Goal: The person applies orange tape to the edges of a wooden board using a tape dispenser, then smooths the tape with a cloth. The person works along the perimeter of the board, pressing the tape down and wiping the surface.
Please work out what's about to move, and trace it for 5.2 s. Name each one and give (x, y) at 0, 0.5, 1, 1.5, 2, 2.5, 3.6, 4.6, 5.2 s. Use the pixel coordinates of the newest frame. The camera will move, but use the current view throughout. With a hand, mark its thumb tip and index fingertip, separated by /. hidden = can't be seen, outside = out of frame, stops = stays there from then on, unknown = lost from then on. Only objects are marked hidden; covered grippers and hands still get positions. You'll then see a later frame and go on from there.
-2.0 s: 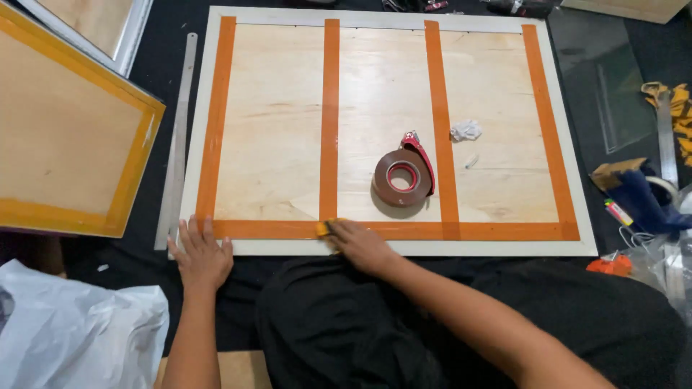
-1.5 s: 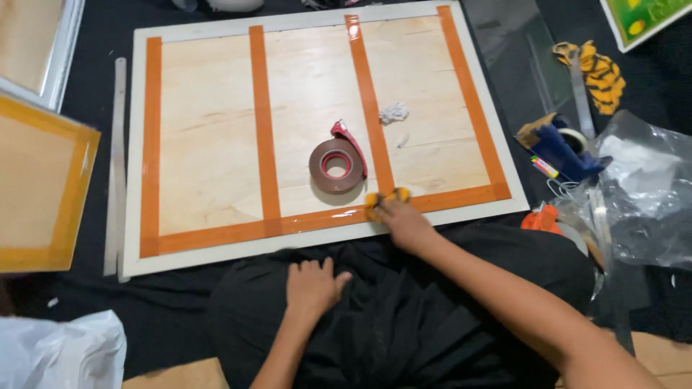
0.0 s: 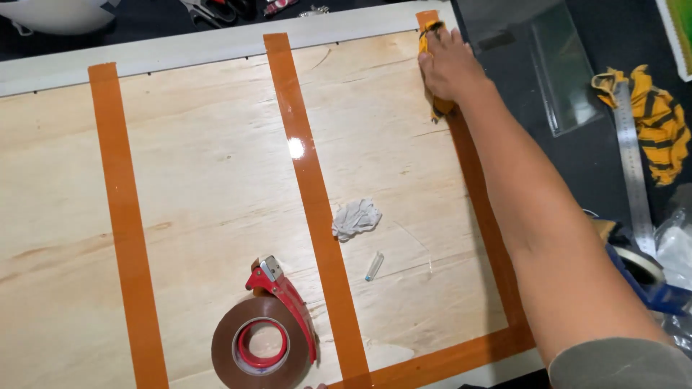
yellow and black striped cloth: (434, 67) (454, 138) (522, 339) outside stops
red tape dispenser with brown roll: (263, 339) (263, 339) (263, 339) (263, 339) (263, 339) (257, 342) (253, 360) outside (681, 377)
small cutter blade: (374, 266) (374, 266) (374, 266) (374, 266) (375, 264) (367, 241) (337, 271) (548, 362) outside
right hand: (424, 53)/(430, 31) (463, 143)/(455, 141) (523, 335)/(516, 322) (564, 358)/(568, 313) (365, 295)/(388, 276) (366, 272)/(374, 259) (336, 299)/(341, 291) (566, 384)/(564, 368) outside

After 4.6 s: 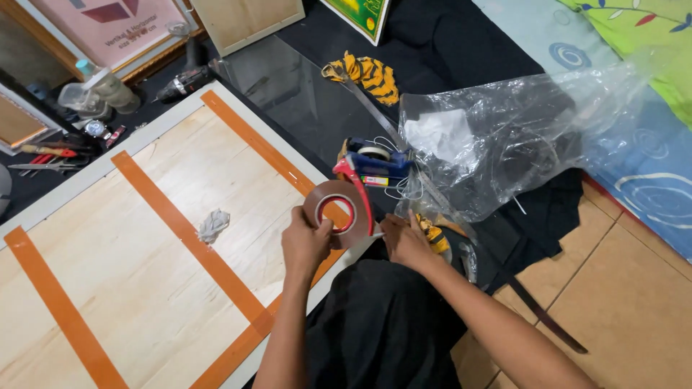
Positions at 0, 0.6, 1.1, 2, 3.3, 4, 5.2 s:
red tape dispenser with brown roll: (338, 211) (403, 190) (433, 196) (422, 205) stops
white-edged wooden board with orange tape: (146, 270) (146, 270) (146, 270) (146, 270) (138, 284) (48, 305) outside
crumpled white tissue: (214, 226) (214, 226) (214, 226) (197, 234) (368, 214) stops
small cutter blade: (378, 234) (426, 239) hidden hidden hidden hidden hidden
left hand: (335, 223)/(316, 214) (391, 195)/(374, 188) (424, 203)/(401, 189) (249, 352)/(269, 351) outside/(234, 375) outside outside
right hand: (381, 237)/(380, 230) (432, 243)/(427, 233) (469, 223)/(484, 221) (203, 238)/(188, 225) (298, 342)/(260, 332) (196, 339)/(159, 342) (105, 267)/(106, 256)

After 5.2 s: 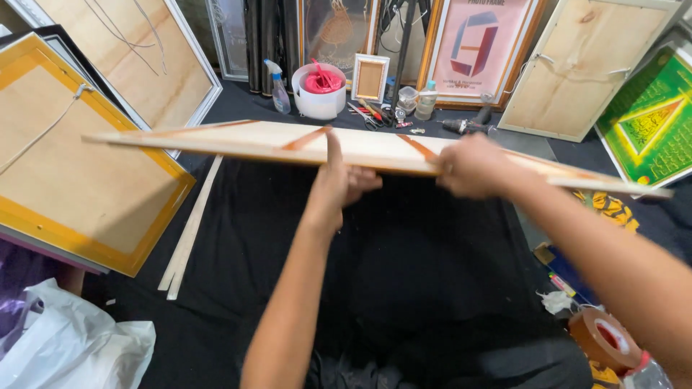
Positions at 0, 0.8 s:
white-edged wooden board with orange tape: (362, 149) (357, 207)
left hand: (323, 137)/(371, 173) (351, 287)/(358, 294)
right hand: (443, 179)/(442, 175) (403, 307)/(388, 288)

